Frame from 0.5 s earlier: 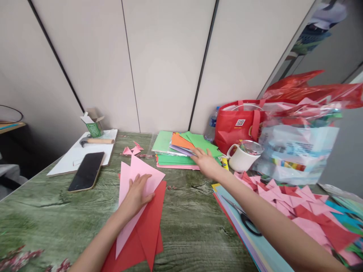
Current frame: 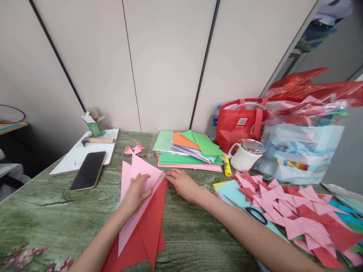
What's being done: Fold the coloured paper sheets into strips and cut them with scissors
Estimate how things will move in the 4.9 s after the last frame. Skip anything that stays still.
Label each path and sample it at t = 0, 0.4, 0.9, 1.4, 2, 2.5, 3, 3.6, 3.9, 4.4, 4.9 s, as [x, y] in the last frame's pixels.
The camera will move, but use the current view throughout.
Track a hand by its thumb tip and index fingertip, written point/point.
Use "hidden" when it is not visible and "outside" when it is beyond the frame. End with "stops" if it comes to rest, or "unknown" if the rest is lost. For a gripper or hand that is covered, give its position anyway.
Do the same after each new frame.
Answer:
pink paper sheet: [146, 180] [149, 188] [182, 203] [198, 215] [188, 200] [188, 203] [191, 207] [191, 214] [187, 212] [188, 210] [189, 209]
left hand: [150, 187]/[151, 179] [141, 174]/[141, 179] [144, 176]/[140, 164] [165, 203]/[166, 167] [161, 212]/[145, 226] [185, 241]/[200, 207] [184, 237]/[194, 195] [164, 232]/[172, 240] [164, 212]/[154, 224] [177, 239]/[200, 224] [174, 230]/[197, 221]
right hand: [173, 182]/[164, 179] [161, 197]/[152, 183] [188, 216]/[177, 204] [215, 246]/[199, 244] [214, 213]/[215, 219] [211, 214]/[208, 200] [210, 210]/[215, 219] [223, 245]/[227, 243] [215, 214]/[217, 221] [214, 212]/[207, 202] [211, 206]/[204, 203]

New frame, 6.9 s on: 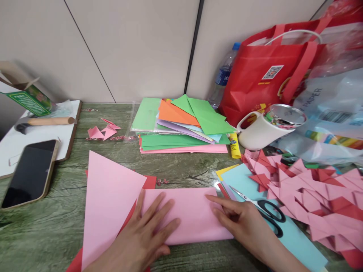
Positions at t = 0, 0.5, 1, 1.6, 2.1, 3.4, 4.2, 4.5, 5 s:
left hand: [163, 237]/[181, 221] [164, 238]/[182, 221] [165, 241]/[182, 223] [165, 242]/[182, 221] [164, 241]/[181, 221] [174, 240]/[182, 220] [178, 239]/[184, 216] [176, 240]/[184, 218] [189, 238]/[181, 215]
right hand: [213, 209]/[204, 199] [213, 209]/[204, 196] [214, 211]/[205, 197] [213, 210]/[205, 197] [213, 209]/[204, 196] [216, 212]/[216, 209] [181, 248]/[183, 242] [207, 246]/[206, 247] [227, 242]/[227, 247]

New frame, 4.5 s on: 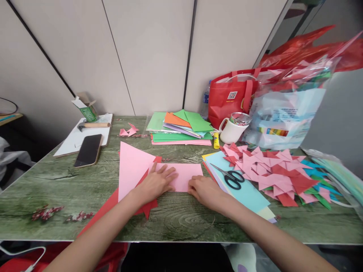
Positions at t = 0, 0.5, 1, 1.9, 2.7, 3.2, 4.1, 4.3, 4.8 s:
pink paper sheet: [178, 178] [178, 177] [176, 178] [173, 178] [180, 147] [182, 109] [188, 121] stops
left hand: [173, 188]/[178, 177] [181, 189]/[177, 177] [161, 187]/[170, 176] [107, 149]/[97, 138] [99, 140]/[82, 138] [98, 141]/[74, 138] [96, 143]/[64, 139] [113, 157]/[109, 150] [130, 193]/[138, 169]
right hand: [190, 188]/[191, 193] [204, 188]/[205, 194] [203, 189]/[204, 194] [203, 190]/[193, 190] [205, 153]/[196, 150] [198, 121]/[192, 116] [129, 232]/[124, 219] [128, 245]/[129, 220] [142, 217]/[142, 198]

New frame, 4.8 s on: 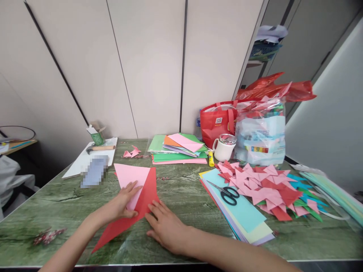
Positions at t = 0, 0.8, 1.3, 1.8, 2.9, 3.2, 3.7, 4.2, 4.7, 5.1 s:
pink paper sheet: [132, 182] [154, 168] [171, 183] [173, 184] [174, 186] [180, 188] [177, 192] [180, 202] [180, 202] [178, 187]
left hand: [134, 212]/[141, 187] [154, 204]/[160, 180] [122, 169]/[120, 163] [110, 161]/[88, 157] [156, 164]/[168, 173] [156, 176]/[161, 171] [162, 195]/[164, 186] [158, 196]/[160, 176] [156, 218]/[177, 216] [159, 201]/[167, 200]
right hand: [145, 235]/[145, 215] [162, 181]/[157, 182] [181, 185]/[178, 178] [186, 185]/[183, 175] [187, 194]/[188, 191] [192, 186]/[194, 184] [202, 189]/[202, 178] [185, 212]/[174, 200] [184, 216]/[175, 199] [197, 191]/[184, 199]

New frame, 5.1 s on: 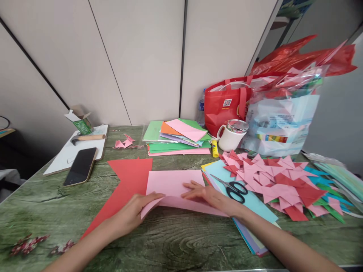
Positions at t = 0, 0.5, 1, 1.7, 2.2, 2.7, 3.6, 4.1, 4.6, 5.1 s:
pink paper sheet: [178, 193] [173, 184] [177, 184] [180, 189] stops
left hand: [154, 205]/[164, 202] [151, 182]/[149, 171] [161, 207]/[185, 195] [161, 205]/[186, 198] [166, 206]/[187, 198] [168, 206]/[184, 194] [167, 206]/[180, 192] [167, 207]/[180, 193] [167, 207]/[180, 192] [167, 204]/[180, 193]
right hand: [200, 195]/[184, 201] [194, 183]/[194, 174] [197, 184]/[197, 164] [200, 179]/[194, 179] [199, 179]/[195, 177] [200, 180]/[195, 178] [200, 180]/[196, 178] [199, 180]/[196, 179] [199, 180]/[195, 178] [200, 178]/[199, 175]

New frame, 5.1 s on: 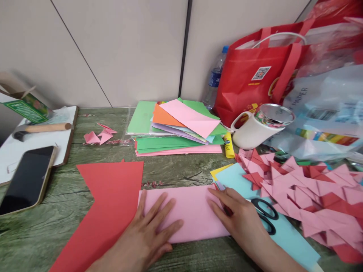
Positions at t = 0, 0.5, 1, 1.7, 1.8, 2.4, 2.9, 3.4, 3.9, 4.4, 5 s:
left hand: [164, 235]/[183, 223] [165, 230]/[184, 221] [165, 230]/[184, 220] [164, 237]/[184, 222] [165, 241]/[184, 223] [166, 243]/[183, 223] [172, 245]/[181, 220] [180, 223]/[178, 216] [178, 238]/[183, 215] [181, 246]/[185, 214] [179, 245]/[184, 211]
right hand: [212, 200]/[208, 190] [215, 195]/[209, 188] [216, 195]/[209, 189] [215, 198]/[211, 191] [215, 200]/[211, 192] [214, 201]/[211, 192] [214, 200]/[210, 193] [202, 200]/[188, 196] [185, 221]/[183, 214] [181, 241]/[183, 236] [214, 250]/[213, 241]

